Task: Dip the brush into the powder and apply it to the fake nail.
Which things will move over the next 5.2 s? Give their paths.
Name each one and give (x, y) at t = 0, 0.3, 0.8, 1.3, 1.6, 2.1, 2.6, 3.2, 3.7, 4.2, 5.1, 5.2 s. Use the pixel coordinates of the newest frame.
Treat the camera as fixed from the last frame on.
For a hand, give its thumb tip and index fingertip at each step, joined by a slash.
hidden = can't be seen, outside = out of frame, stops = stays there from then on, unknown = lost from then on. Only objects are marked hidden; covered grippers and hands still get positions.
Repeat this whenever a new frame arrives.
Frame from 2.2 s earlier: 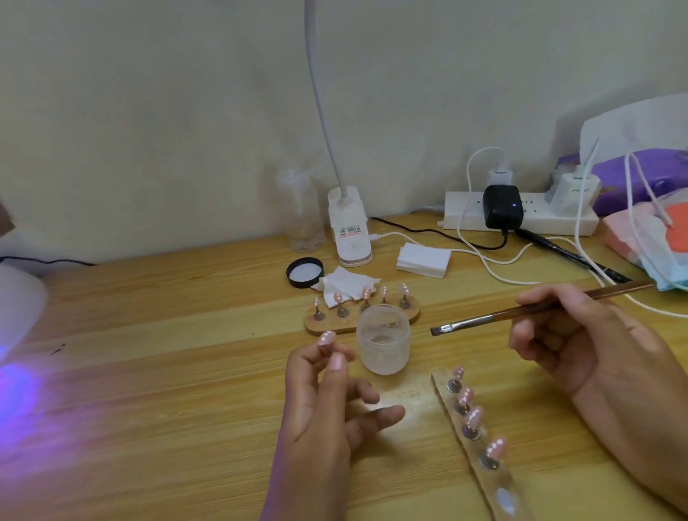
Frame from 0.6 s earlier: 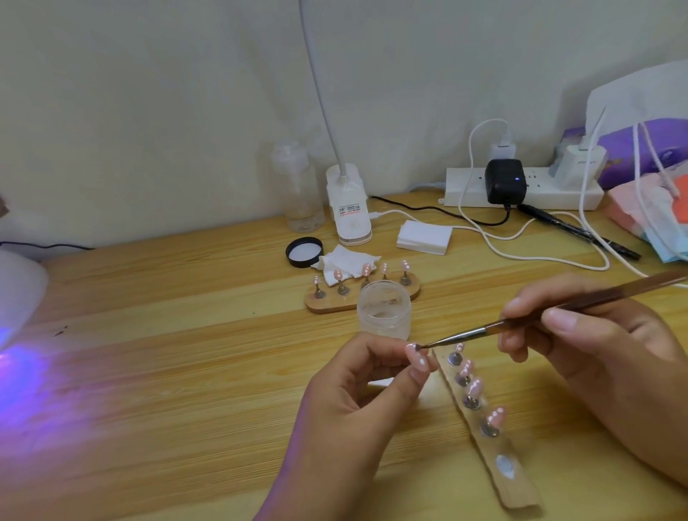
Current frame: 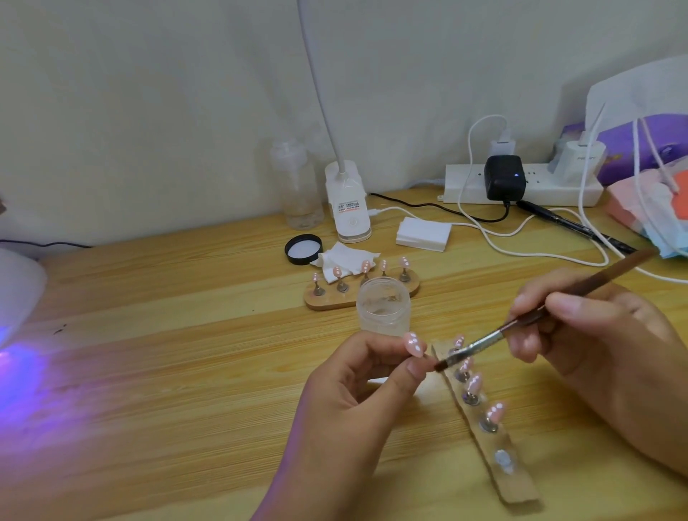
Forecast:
brown-handled nail brush: (543, 310) (549, 297) (540, 296) (553, 287) (546, 299) (554, 293) (536, 304) (532, 288) (527, 295) (521, 302) (544, 271) (541, 274)
frosted open jar: (384, 306) (384, 306) (384, 306) (384, 306) (384, 306) (384, 306) (384, 306) (382, 304) (410, 314) (401, 309) (380, 306) (380, 306)
pink dotted fake nail on a metal peg: (414, 344) (417, 346) (434, 350) (435, 354) (434, 353) (419, 340) (427, 348) (360, 315) (381, 329) (377, 327) (380, 328) (389, 331)
left hand: (435, 376)/(431, 353) (434, 372)/(431, 356) (435, 376)/(434, 356) (438, 377)/(438, 363) (434, 379)/(436, 363) (424, 352)/(429, 359) (433, 364)/(423, 367) (364, 323)/(378, 323) (378, 344)/(381, 336) (374, 337)/(384, 333) (388, 316)/(387, 331) (389, 313)/(396, 331)
right hand: (544, 308)/(521, 318) (554, 295)/(522, 301) (573, 289)/(518, 300) (549, 283)/(518, 290) (528, 289)/(506, 307) (552, 289)/(512, 294) (544, 290)/(503, 289) (540, 307)/(521, 283) unknown

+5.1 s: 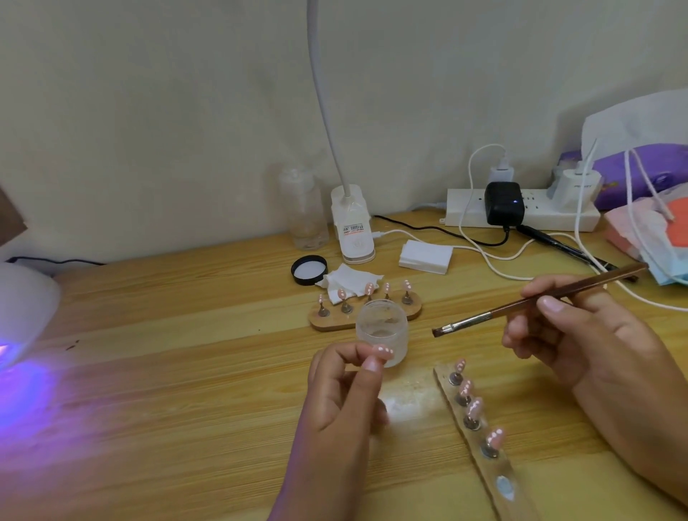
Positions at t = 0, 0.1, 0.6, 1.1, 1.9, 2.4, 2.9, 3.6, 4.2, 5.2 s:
brown-handled nail brush: (540, 300) (536, 303) (546, 323) (541, 331) (550, 315) (541, 324) (535, 330) (547, 323) (534, 327) (536, 317)
pink dotted fake nail on a metal peg: (383, 352) (392, 355) (427, 374) (424, 376) (413, 367) (429, 376) (432, 378) (434, 381) (440, 385) (443, 383)
left hand: (390, 341)/(389, 355) (391, 339)/(398, 355) (434, 400)/(428, 381) (431, 402)/(427, 387) (430, 395)/(428, 377) (440, 402)/(434, 383) (440, 406)/(438, 389) (445, 405)/(439, 389) (449, 411)/(447, 399) (446, 405)/(448, 396)
right hand: (540, 305)/(522, 293) (543, 303)/(528, 300) (549, 331)/(526, 321) (551, 334)/(523, 327) (550, 323)/(511, 303) (545, 312)/(537, 323) (556, 324)/(526, 322) (566, 308)/(540, 315) (561, 315)/(524, 317) (555, 305)/(520, 305)

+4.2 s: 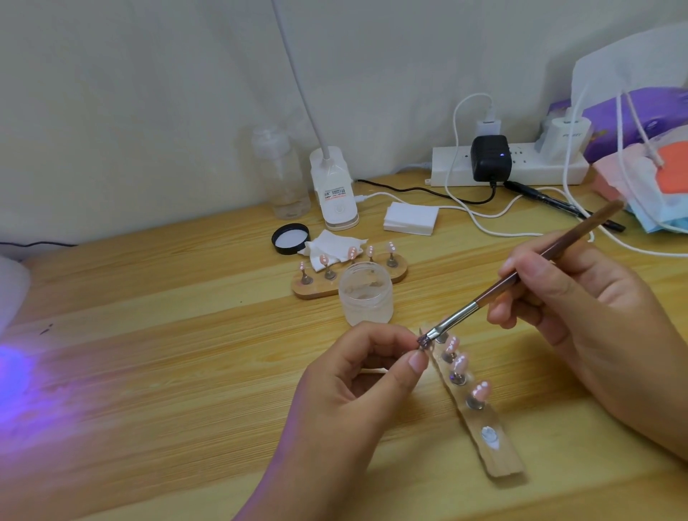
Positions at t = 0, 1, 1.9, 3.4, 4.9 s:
brown-handled nail brush: (519, 274) (521, 266) (521, 264) (523, 279) (532, 264)
pink dotted fake nail on a metal peg: (424, 342) (426, 339) (411, 331) (410, 335) (421, 342)
left hand: (433, 366)/(431, 355) (429, 361)/(432, 352) (436, 365)/(422, 343) (426, 363)/(413, 357) (427, 363)/(421, 360)
right hand: (547, 257)/(508, 265) (541, 249)/(505, 256) (528, 261)/(506, 261) (525, 275)/(505, 285) (541, 265)/(502, 263)

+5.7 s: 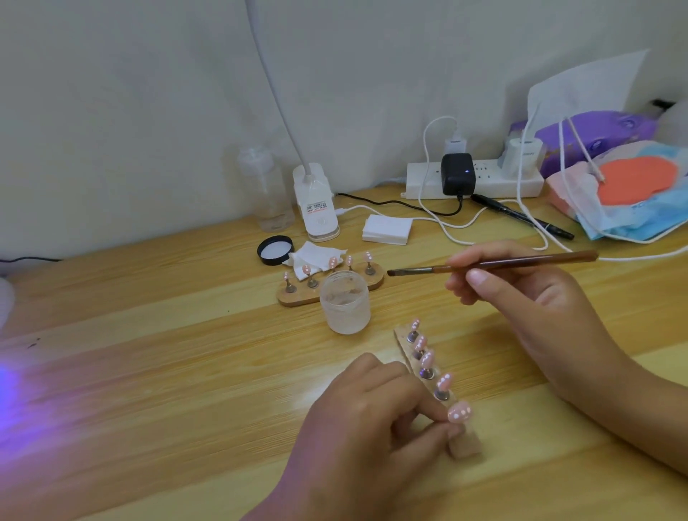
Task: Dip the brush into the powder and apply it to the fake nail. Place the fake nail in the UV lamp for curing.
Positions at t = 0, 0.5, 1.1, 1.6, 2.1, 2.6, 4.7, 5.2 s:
brown-handled nail brush: (492, 264) (467, 306) (462, 320) (462, 320) (462, 320) (462, 320) (462, 320) (471, 321)
cardboard strip with fake nails: (432, 385) (432, 385) (422, 389) (610, 288) outside outside hidden hidden
left hand: (467, 423)/(445, 422) (392, 368)/(369, 387) (380, 354)/(353, 380) unknown
right hand: (466, 275)/(452, 263) (491, 336)/(431, 295) (416, 463)/(433, 403) unknown

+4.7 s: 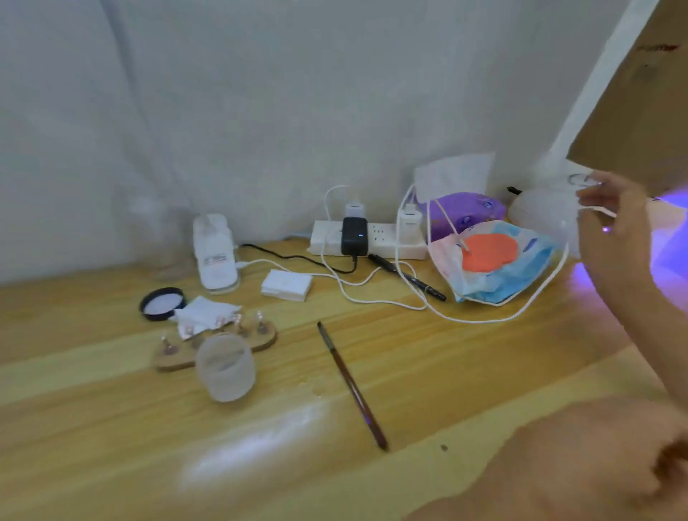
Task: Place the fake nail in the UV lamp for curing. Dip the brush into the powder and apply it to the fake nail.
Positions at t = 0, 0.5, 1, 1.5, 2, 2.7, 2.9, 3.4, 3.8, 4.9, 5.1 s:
brown-handled nail brush: (350, 382) (355, 380) (346, 323) (408, 250) (385, 285) (370, 305) (343, 306) (354, 304) (362, 296) (361, 299) (362, 323)
frosted open jar: (226, 367) (226, 367) (226, 367) (226, 367) (226, 367) (226, 367) (226, 367) (226, 367) (226, 367) (253, 347) (253, 345)
oval wooden holder with fake nails: (211, 345) (211, 345) (217, 336) (192, 306) (313, 495) (314, 488) (312, 481) stops
small pink dotted fake nail on a metal peg: (165, 338) (165, 338) (170, 323) (83, 292) (254, 441) (284, 409) (284, 410) (216, 374) (144, 361) (199, 355) (200, 359)
right hand: (587, 217)/(588, 179) (297, 364)/(277, 312) (309, 299)/(279, 295) (372, 261)/(358, 239) (342, 292)/(327, 285) (353, 266)/(313, 301) (323, 297)/(302, 302) (337, 304)/(309, 306) (339, 304)/(320, 293) (331, 305)/(312, 301) (318, 333)/(300, 336)

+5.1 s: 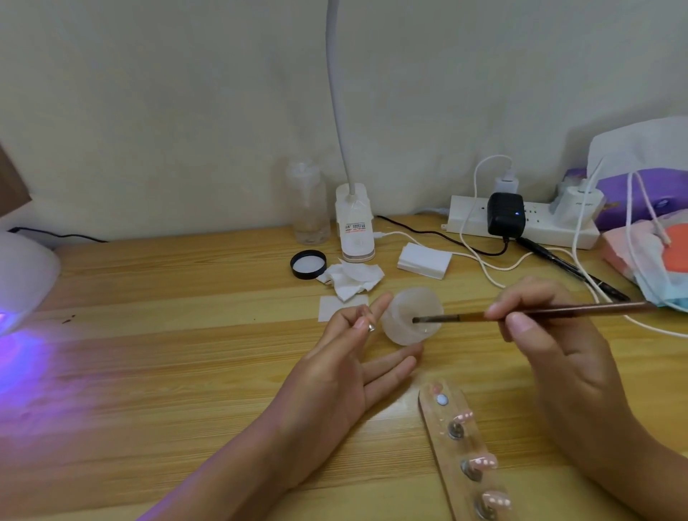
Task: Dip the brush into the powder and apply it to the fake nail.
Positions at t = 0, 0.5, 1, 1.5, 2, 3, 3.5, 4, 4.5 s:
brown-handled nail brush: (532, 313) (484, 324) (523, 300) (500, 282) (528, 281) (505, 304) stops
frosted open jar: (413, 316) (415, 319) (394, 317) stops
small pink dotted fake nail on a metal peg: (367, 320) (372, 327) (353, 322) (372, 333) (390, 335) (402, 350) stops
left hand: (377, 318)/(384, 323) (377, 326)/(386, 330) (366, 322)/(369, 320) (382, 344)/(382, 354) (395, 352)/(396, 347) (409, 368)/(406, 354) (409, 370)/(410, 358) (408, 374)/(410, 357) (398, 363)/(413, 359)
right hand: (505, 315)/(484, 315) (465, 326)/(442, 331) (505, 306)/(486, 309) (503, 283)/(483, 273) (522, 277)/(518, 277) (501, 304)/(485, 303) (494, 309)/(481, 307) (494, 306)/(481, 305) (502, 306)/(493, 310)

